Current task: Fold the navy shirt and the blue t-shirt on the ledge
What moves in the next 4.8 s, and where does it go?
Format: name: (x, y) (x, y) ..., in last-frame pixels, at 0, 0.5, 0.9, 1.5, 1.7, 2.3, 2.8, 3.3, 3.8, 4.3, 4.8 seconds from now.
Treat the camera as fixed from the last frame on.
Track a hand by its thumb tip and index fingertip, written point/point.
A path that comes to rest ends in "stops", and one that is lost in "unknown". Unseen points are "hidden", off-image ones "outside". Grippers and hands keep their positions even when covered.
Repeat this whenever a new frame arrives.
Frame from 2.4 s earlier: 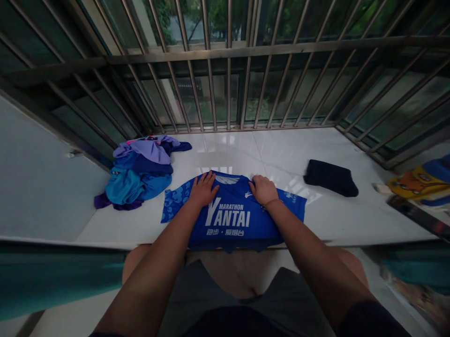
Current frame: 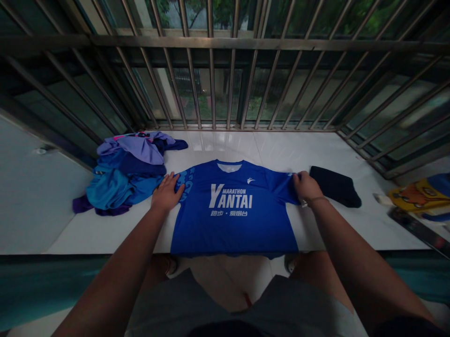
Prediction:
left hand: (182, 184)/(178, 174) (182, 183)/(178, 174) (182, 184)/(178, 174) (182, 184)/(178, 174) (182, 184)/(178, 174) (175, 180)/(172, 185) (200, 209)/(201, 195) (199, 205)/(201, 205) (183, 202)/(186, 197) (180, 204)/(186, 203) (186, 201)/(180, 207)
right hand: (292, 175)/(295, 177) (265, 163)/(263, 161) (266, 203)/(263, 193) (280, 205)/(275, 200) (274, 206)/(272, 198) (266, 210)/(269, 196) (266, 209)/(268, 196) (266, 209)/(268, 196) (266, 209)/(268, 196) (265, 209)/(268, 196) (250, 214)/(248, 203)

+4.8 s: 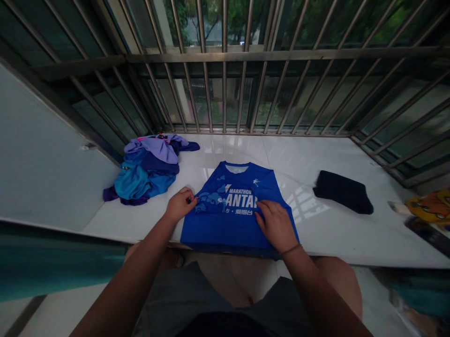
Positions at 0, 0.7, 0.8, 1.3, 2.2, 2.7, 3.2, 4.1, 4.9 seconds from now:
right hand: (256, 212)/(254, 203) (227, 209)/(226, 209) (228, 207)/(227, 207) (265, 214)/(265, 208) (256, 205)/(256, 208) (249, 183)/(249, 181) (223, 204)/(223, 198) (217, 209)/(215, 205) (215, 213)/(216, 212)

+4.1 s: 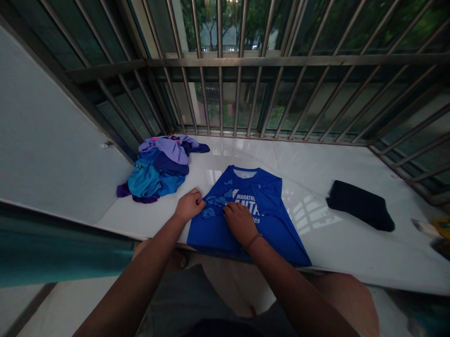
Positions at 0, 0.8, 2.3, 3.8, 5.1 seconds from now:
left hand: (202, 201)/(197, 205) (201, 199)/(197, 204) (202, 198)/(198, 204) (193, 184)/(191, 189) (193, 184)/(191, 189)
right hand: (226, 213)/(223, 208) (223, 217)/(224, 215) (223, 188)/(223, 176) (296, 222)/(300, 214) (296, 223)/(299, 214)

